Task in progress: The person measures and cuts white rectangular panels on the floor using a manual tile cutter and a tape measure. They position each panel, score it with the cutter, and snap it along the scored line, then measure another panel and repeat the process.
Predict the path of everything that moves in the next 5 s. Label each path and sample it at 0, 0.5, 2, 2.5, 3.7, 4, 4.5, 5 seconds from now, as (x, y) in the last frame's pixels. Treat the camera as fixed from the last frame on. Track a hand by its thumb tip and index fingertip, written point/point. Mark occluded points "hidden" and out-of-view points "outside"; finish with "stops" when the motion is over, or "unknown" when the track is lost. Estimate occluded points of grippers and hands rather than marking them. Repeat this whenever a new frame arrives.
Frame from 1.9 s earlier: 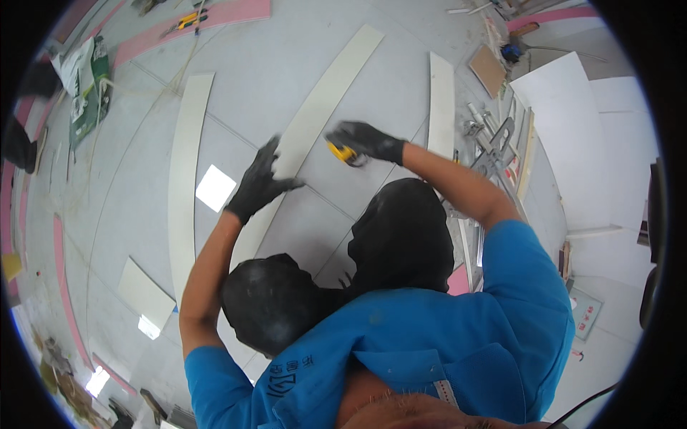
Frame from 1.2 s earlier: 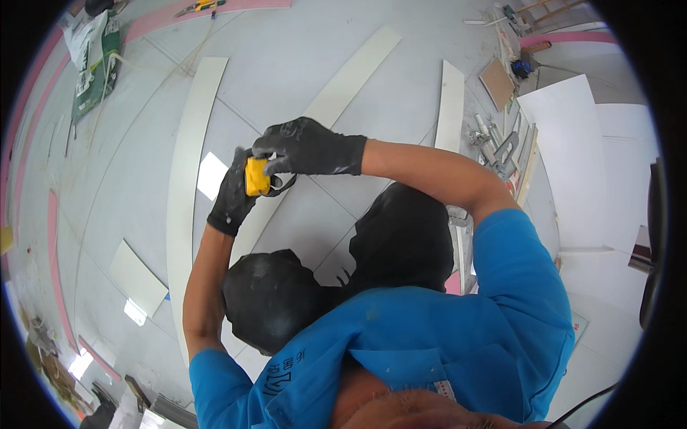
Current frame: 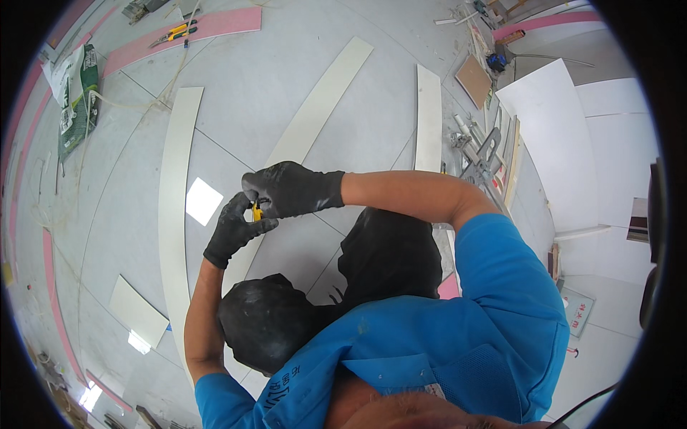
yellow tape measure: (255, 212) (216, 330) (223, 350) (221, 347) (215, 328) (211, 337) (176, 303) (170, 253)
long white panel strip: (288, 152) (288, 152) (288, 152) (288, 152) (252, 212) (253, 205) (242, 185) (239, 153)
left hand: (270, 220)/(262, 200) (221, 305)/(225, 307) (216, 327)/(218, 337) (214, 325)/(218, 335) (206, 309)/(189, 310) (203, 316)/(200, 319) (172, 280)/(175, 283) (157, 226)/(166, 230)
right hand: (261, 206)/(257, 192) (372, 72)/(366, 71) (283, 191)/(267, 172) (285, 186)/(267, 169) (277, 193)/(280, 199) (273, 187)/(280, 192) (267, 136)/(272, 144) (301, 67)/(306, 81)

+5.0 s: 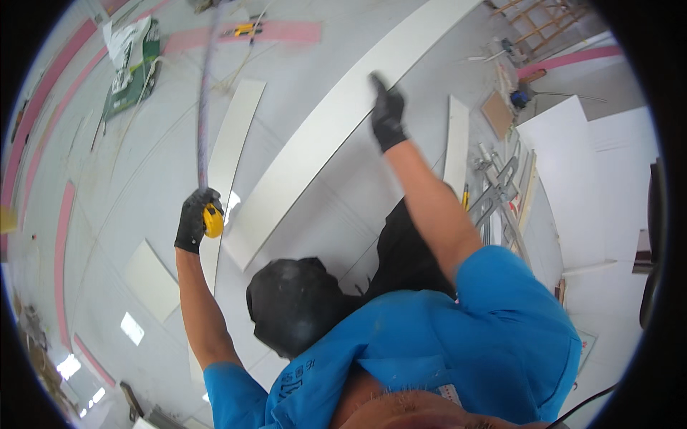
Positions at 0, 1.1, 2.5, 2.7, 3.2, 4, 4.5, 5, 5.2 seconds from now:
yellow tape measure: (213, 221) (222, 303) (579, 272) outside hidden hidden hidden hidden hidden
long white panel strip: (327, 125) (338, 161) (504, 24) (536, 2) hidden hidden hidden hidden hidden
left hand: (206, 192)/(214, 198) (208, 256)/(233, 263) outside/(494, 57) unknown
right hand: (372, 76)/(372, 90) (417, 89)/(407, 85) unknown

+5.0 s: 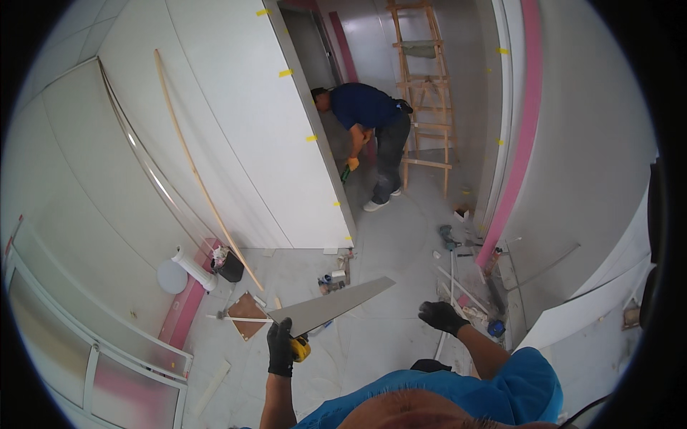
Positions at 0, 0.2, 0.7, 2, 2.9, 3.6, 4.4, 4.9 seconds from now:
yellow tape measure: (299, 349) (300, 335) (301, 306) (306, 313) (320, 364) (323, 378) (380, 337) hidden
long white panel strip: (330, 307) (330, 293) (333, 274) (338, 277) (341, 316) (346, 324) (372, 284) (398, 315)
left hand: (285, 320)/(295, 323) (286, 307)/(295, 310) (290, 278)/(297, 285) (297, 285)/(304, 293) (311, 337)/(318, 341) (313, 351)/(319, 355) (369, 313)/(365, 317) (407, 321)/(395, 315)
right hand: (419, 317)/(422, 313) (421, 318)/(424, 314) (401, 282)/(403, 281) (401, 286)/(405, 286) (414, 311)/(411, 309) (399, 311)/(397, 309) (393, 294)/(397, 306) (395, 302)/(385, 319)

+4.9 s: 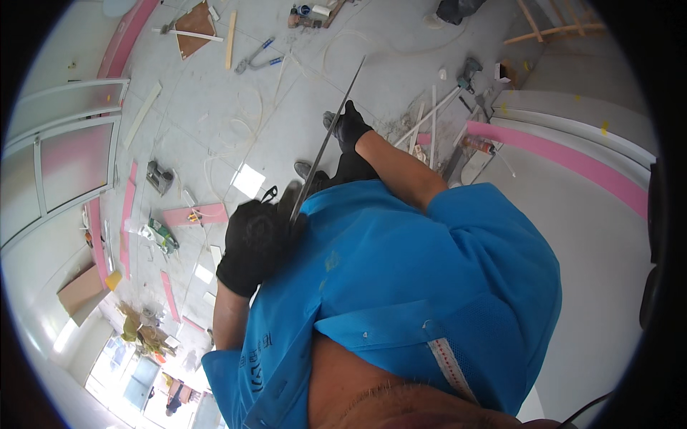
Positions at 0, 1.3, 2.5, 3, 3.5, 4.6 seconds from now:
yellow tape measure: hidden (223, 302) (236, 315) (248, 318) (246, 316) (257, 321)
long white panel strip: (326, 139) (206, 283) (231, 316) (258, 313) (261, 317) (260, 337)
left hand: (294, 221)/(286, 200) (202, 304)/(209, 297) (243, 329)/(241, 324) (265, 327)/(261, 322) (265, 322)/(261, 317) (279, 333)/(267, 327)
right hand: (352, 96)/(328, 106) (213, 146)/(210, 154) (160, 297)/(165, 296) (215, 332)/(219, 329) (244, 343)/(247, 339) (241, 346)/(244, 337)

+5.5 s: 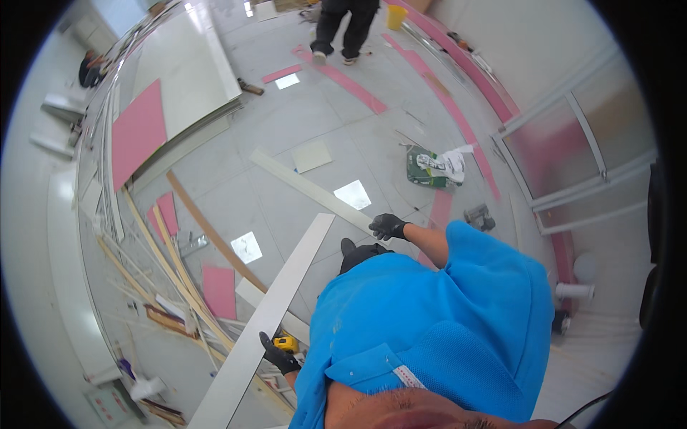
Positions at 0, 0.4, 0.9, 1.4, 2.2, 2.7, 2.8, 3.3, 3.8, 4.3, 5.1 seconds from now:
yellow tape measure: (286, 344) (271, 289) (258, 245) (269, 207) (286, 217) (278, 200) (266, 186) (235, 158) (297, 181) (316, 244) (309, 208)
long white panel strip: (268, 313) (255, 259) (281, 209) (349, 199) (386, 225) (393, 200) (397, 198) (418, 220) (431, 196) (523, 165) (331, 130)
left hand: (262, 336)/(272, 333) (250, 264)/(262, 267) (250, 214)/(262, 220) (273, 170)/(284, 186) (297, 196)/(306, 209) (284, 166)/(286, 187) (268, 151)/(275, 171) (221, 123)/(251, 124) (294, 143)/(310, 159) (338, 237)/(345, 227) (324, 200)/(328, 199)
right hand: (370, 227)/(374, 232) (403, 214)/(403, 220) (407, 252)/(406, 258) (429, 250)/(414, 243) (434, 225)/(451, 236) (459, 230)/(462, 226) (470, 236)/(471, 228) (509, 280)/(501, 253) (515, 252)/(505, 228) (496, 196)/(497, 182) (372, 201)/(385, 184)

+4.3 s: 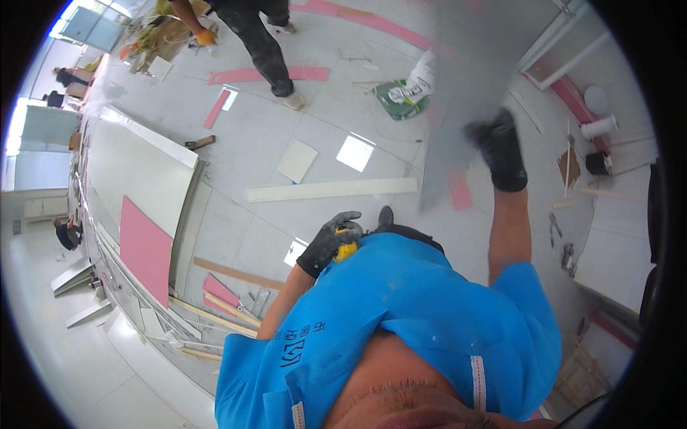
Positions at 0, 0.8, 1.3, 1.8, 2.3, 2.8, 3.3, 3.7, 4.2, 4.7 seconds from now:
yellow tape measure: (345, 248) (319, 223) (303, 257) (296, 254) (299, 256) (292, 253) (300, 249) (385, 269) (499, 287) (558, 250)
long white panel strip: (472, 75) (288, 161) (340, 144) (348, 151) (346, 151) (338, 157) (397, 184) (487, 219) (565, 266) (588, 252)
left hand: (357, 232)/(358, 216) (326, 209)/(328, 204) (313, 223)/(323, 237) (313, 221)/(319, 239) (316, 223)/(322, 241) (312, 226)/(318, 242) (330, 235)/(329, 253) (417, 261)/(404, 276) (522, 287)/(501, 296) (568, 258)/(554, 267)
right hand: (465, 122)/(459, 105) (363, 198)/(363, 169) (376, 187)/(382, 171) (383, 190)/(388, 178) (384, 191)/(389, 179) (386, 203)/(388, 196) (406, 255)/(413, 254) (463, 290)/(470, 289) (529, 325)/(532, 327) (562, 304)/(564, 307)

